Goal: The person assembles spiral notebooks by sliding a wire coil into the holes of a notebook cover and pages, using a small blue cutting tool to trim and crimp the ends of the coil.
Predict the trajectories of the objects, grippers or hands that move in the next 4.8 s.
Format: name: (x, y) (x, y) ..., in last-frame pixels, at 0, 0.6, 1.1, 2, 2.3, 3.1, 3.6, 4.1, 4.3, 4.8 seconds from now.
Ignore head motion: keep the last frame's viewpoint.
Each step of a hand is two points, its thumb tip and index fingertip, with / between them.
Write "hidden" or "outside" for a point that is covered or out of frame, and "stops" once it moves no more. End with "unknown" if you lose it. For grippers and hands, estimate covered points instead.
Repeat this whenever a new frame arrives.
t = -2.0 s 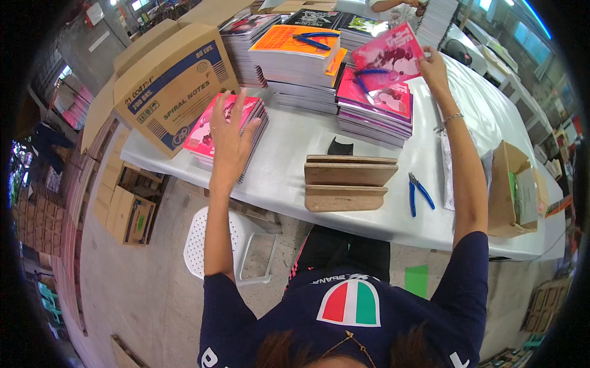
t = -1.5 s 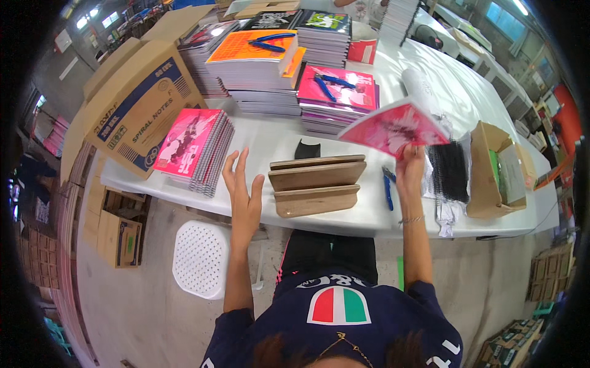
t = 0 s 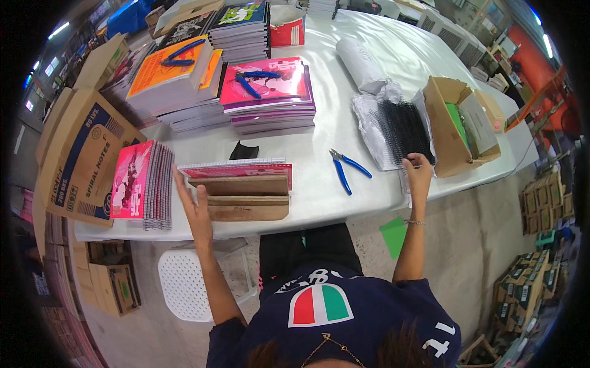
pink notebook: (237, 170) (236, 169) (231, 168) (234, 177) (232, 170) (228, 167) (225, 167) (221, 164) (220, 165) (226, 162)
black wire coil: (406, 179) (334, 165) (328, 161) (342, 145) (323, 167) (322, 166) (326, 172) (323, 164) (324, 165) (326, 168)
black rubber pad: (244, 151) (244, 151) (244, 151) (244, 151) (244, 151) (244, 151) (238, 150) (262, 147) (273, 145) (304, 142)
left hand: (199, 186)/(177, 170) (294, 166)/(269, 152) (288, 168)/(267, 160) (289, 181)/(271, 170) (291, 172)/(272, 156) (289, 170)/(284, 154) (288, 172)/(290, 161) (295, 168)/(293, 157) (295, 168)/(290, 157) (299, 167)/(288, 158)
right hand: (405, 161)/(409, 157) (331, 157)/(327, 146) (304, 161)/(296, 153) (312, 177)/(298, 174) (304, 171)/(296, 162) (300, 162)/(301, 158) (265, 156)/(250, 147) (277, 164)/(258, 151) (283, 157)/(268, 133) (332, 125)/(298, 123)

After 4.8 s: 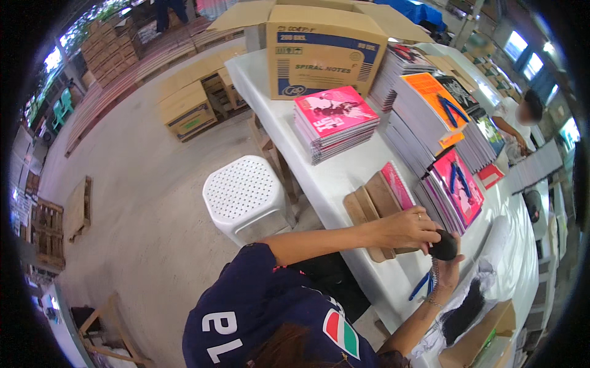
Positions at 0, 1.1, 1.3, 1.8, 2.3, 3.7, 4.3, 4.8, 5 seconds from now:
pink notebook: (402, 195) (402, 197) (401, 196) (395, 195) (392, 193) (392, 191) (401, 214) (406, 212) (407, 211)
black wire coil: (434, 271) (427, 270) (426, 270) (423, 263) (429, 274) (423, 264) (420, 254) (427, 247) (425, 246)
black rubber pad: (443, 246) (439, 258) (438, 249) (433, 247) (432, 248) (425, 231) (424, 217) (431, 213) (434, 213)
left hand: (425, 252)/(429, 241) (420, 242)/(418, 224) (417, 243)/(418, 223) (411, 238)/(413, 224) (409, 239)/(414, 220) (405, 235)/(424, 201) (409, 239)/(427, 194) (406, 218)/(404, 191) (405, 216)/(404, 193)
right hand: (463, 257)/(450, 232) (449, 277)/(440, 242) (444, 266)/(438, 233) (439, 259)/(432, 234) (423, 265)/(422, 236) (411, 243)/(412, 223) (414, 223)/(416, 209) (418, 210)/(418, 201) (432, 207)/(426, 199)

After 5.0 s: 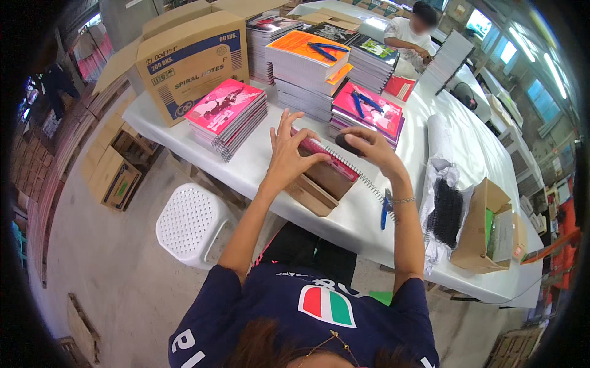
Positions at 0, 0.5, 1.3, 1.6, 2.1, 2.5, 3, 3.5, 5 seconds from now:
black wire coil: (360, 175) (360, 174) (355, 175) (357, 174) (358, 173) (356, 168) (351, 164) (358, 167) (344, 168)
black rubber pad: (348, 143) (351, 141) (343, 153) (344, 149) (338, 146) (343, 147) (341, 141) (338, 134) (326, 143)
left hand: (326, 160)/(313, 141) (322, 159)/(313, 142) (322, 160)/(312, 143) (325, 161)/(313, 142) (327, 160)/(314, 139) (321, 154)/(308, 133) (316, 151)/(304, 128) (311, 148)/(300, 131) (303, 145)/(297, 131)
right hand: (344, 138)/(338, 136) (357, 135)/(342, 131) (348, 149)/(339, 142) (344, 148)/(336, 144) (337, 148)/(331, 141) (334, 152)/(329, 145) (331, 152)/(322, 154) (343, 118)/(324, 121) (331, 140)/(327, 145)

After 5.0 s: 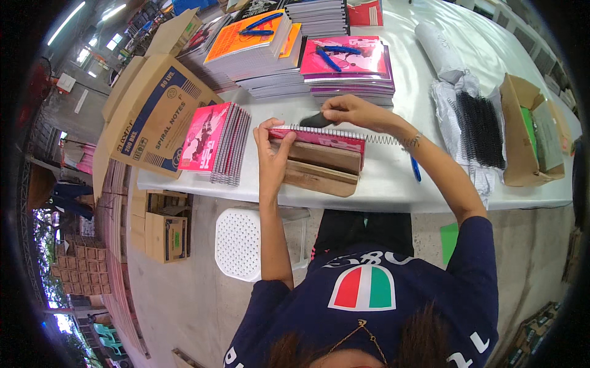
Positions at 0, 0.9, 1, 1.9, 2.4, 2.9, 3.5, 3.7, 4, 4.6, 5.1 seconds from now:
pink notebook: (316, 139) (313, 138) (311, 139) (309, 140) (315, 137) (311, 138) (317, 136) (318, 138) (320, 136) (337, 137) (336, 137)
black wire coil: (348, 135) (336, 132) (333, 134) (326, 135) (330, 130) (322, 132) (326, 131) (325, 133) (329, 126) (341, 127) (340, 129)
black rubber pad: (316, 120) (313, 118) (302, 103) (285, 116) (292, 118) (279, 116) (280, 115) (275, 117) (285, 113) (321, 124) (321, 124)
blue-handled cutters: (415, 166) (415, 166) (415, 166) (415, 166) (415, 166) (415, 166) (415, 166) (415, 166) (414, 161) (414, 155) (306, 185)
left hand: (293, 135)/(280, 124) (281, 133)/(265, 116) (280, 133)/(265, 116) (278, 133)/(261, 115) (281, 131)/(263, 113) (279, 131)/(259, 112) (282, 131)/(263, 111) (284, 131)/(263, 111) (285, 131)/(265, 110) (299, 145)/(293, 137) (298, 148)/(296, 137)
right hand: (318, 114)/(319, 120) (310, 121)/(317, 119) (308, 116)/(312, 119) (293, 103)/(297, 112) (297, 105)/(302, 115) (291, 108)/(297, 108) (289, 102)/(296, 109) (284, 104)/(295, 108) (293, 105)/(299, 107) (418, 162)/(428, 143) (336, 190)/(339, 155)

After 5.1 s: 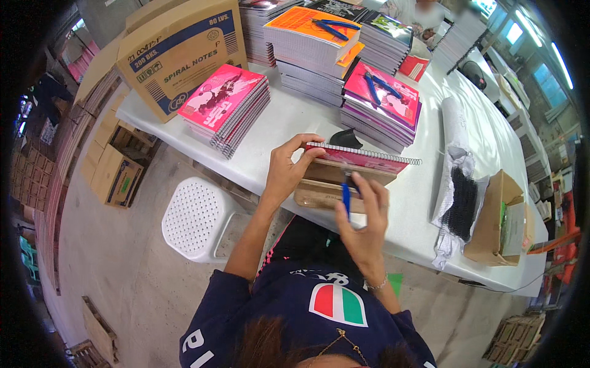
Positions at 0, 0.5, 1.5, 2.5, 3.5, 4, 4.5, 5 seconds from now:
pink notebook: (357, 158) (360, 160) (216, 78) (221, 96) stops
blue-handled cutters: (348, 190) (313, 174) (416, 204) stops
left hand: (318, 151)/(320, 140) (312, 153)/(319, 141) (170, 89)/(171, 88) (177, 101)/(184, 96) (198, 75)/(198, 81) (215, 70)/(218, 72) (219, 66)/(222, 68) (186, 86)/(188, 93)
right hand: (340, 205)/(359, 175) (308, 190)/(324, 162) (412, 209)/(423, 199) (263, 101)/(272, 95) (235, 102)/(260, 102) (239, 88)/(263, 88) (352, 71)/(348, 58) (224, 165)/(239, 138)

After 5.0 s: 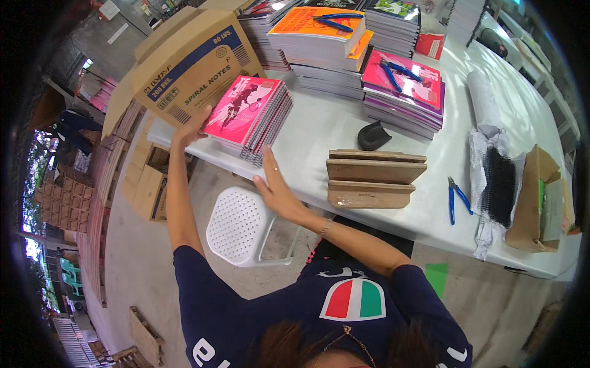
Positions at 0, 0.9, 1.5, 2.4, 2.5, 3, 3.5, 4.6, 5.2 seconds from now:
pink notebook: (403, 80) (403, 80) (398, 77) (474, 49) (469, 81) (445, 150) (343, 149) (358, 154) (360, 155)
left hand: (207, 105)/(211, 110) (204, 115)/(214, 119) (249, 129)/(246, 115) (314, 167)/(318, 161) (312, 168)/(317, 162) (312, 168)/(306, 154) (326, 156)/(310, 124) (320, 143)/(311, 123) (409, 176)/(395, 142)
right hand: (254, 176)/(266, 147) (256, 182)/(269, 141) (432, 92)/(442, 93) (485, 93)/(487, 86) (475, 122)/(477, 112) (454, 169)/(457, 155) (461, 194)/(470, 175) (483, 198)/(488, 197) (512, 184)/(516, 179)

